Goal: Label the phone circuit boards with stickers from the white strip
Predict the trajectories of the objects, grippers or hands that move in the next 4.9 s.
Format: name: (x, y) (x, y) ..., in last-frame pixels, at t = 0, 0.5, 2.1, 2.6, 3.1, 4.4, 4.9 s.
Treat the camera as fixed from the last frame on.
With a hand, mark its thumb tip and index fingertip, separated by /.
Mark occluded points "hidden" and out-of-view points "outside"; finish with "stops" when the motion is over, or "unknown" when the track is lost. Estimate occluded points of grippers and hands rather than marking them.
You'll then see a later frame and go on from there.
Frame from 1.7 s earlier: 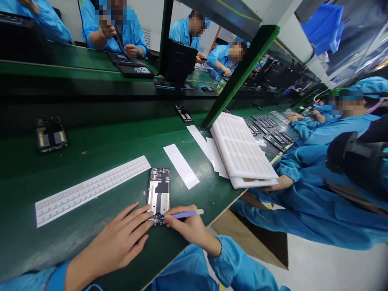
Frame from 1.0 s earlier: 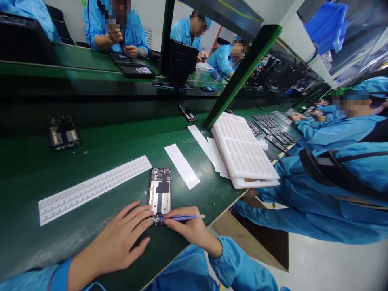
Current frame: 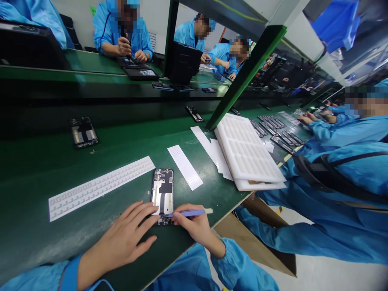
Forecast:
purple tweezers: (192, 213) (217, 186) (200, 165) (203, 168) (205, 171) (191, 152) (192, 152)
opened phone with circuit board: (162, 196) (161, 195) hidden hidden hidden (150, 191) (150, 191)
left hand: (151, 233)/(160, 219) (177, 231)/(182, 218) unknown
right hand: (174, 214)/(173, 215) (200, 177)/(197, 176) (187, 164)/(187, 163) unknown

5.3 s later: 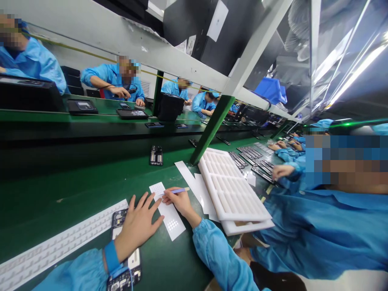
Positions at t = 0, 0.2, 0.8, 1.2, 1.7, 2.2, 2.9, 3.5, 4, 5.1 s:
purple tweezers: (177, 192) (178, 191) (146, 213) (145, 214) (144, 213) (144, 212) (153, 206) (75, 226) (76, 226) (155, 265)
left hand: (160, 215)/(161, 200) (160, 216)/(160, 199) (118, 248)/(116, 221) (119, 249)/(116, 223) (119, 248)/(117, 221) (119, 249)/(116, 222) (115, 249)/(115, 226) (34, 284)/(36, 265) (33, 285)/(36, 267) outside/(119, 278)
right hand: (164, 190)/(164, 193) (166, 190)/(166, 192) (125, 217)/(128, 219) (126, 217)/(128, 219) (124, 218)/(127, 220) (124, 218)/(127, 220) (133, 206)/(137, 209) (35, 243)/(54, 242) (39, 241)/(55, 241) (133, 273)/(135, 273)

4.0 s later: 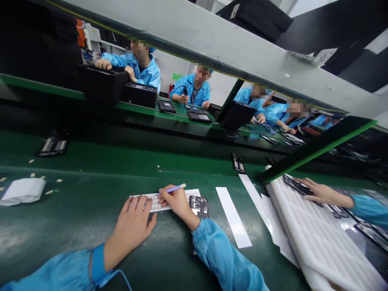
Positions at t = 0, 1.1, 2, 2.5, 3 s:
purple tweezers: (173, 189) (231, 252) stops
left hand: (153, 212)/(152, 203) (191, 254)/(200, 243) (194, 261)/(203, 253) (193, 261)/(203, 253) (192, 258)/(206, 254)
right hand: (158, 189)/(160, 193) (215, 246)/(211, 248) stops

